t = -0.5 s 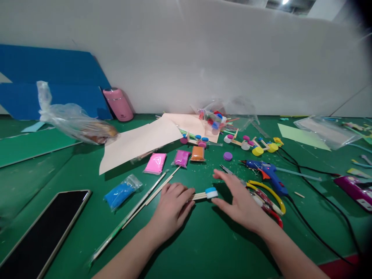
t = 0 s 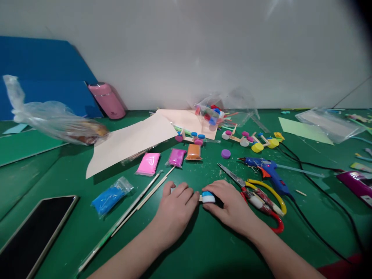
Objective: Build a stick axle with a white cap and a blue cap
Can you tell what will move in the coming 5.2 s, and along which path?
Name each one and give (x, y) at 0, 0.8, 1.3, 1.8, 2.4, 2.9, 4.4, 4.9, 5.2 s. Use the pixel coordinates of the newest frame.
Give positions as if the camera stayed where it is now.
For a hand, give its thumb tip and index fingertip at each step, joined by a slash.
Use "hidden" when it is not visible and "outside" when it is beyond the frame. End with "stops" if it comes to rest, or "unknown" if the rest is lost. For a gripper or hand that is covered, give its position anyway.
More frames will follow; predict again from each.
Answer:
wooden stick axle with white and blue caps: (195, 198) (196, 198) (196, 198) (195, 197) (192, 199) (191, 204) (191, 212) (190, 210) (193, 211)
left hand: (196, 201)/(199, 196) (195, 202)/(201, 196) (196, 202)/(201, 197) (196, 202)/(201, 197) (175, 209)/(177, 185) (173, 209)/(179, 197) (151, 194)/(155, 188) (154, 199)/(158, 191) (196, 219)/(196, 203)
right hand: (205, 204)/(202, 196) (205, 205)/(201, 198) (204, 205)/(200, 198) (204, 205)/(200, 197) (207, 210)/(202, 187) (208, 208)/(201, 198) (209, 219)/(202, 204) (208, 226)/(201, 202) (209, 220)/(201, 203)

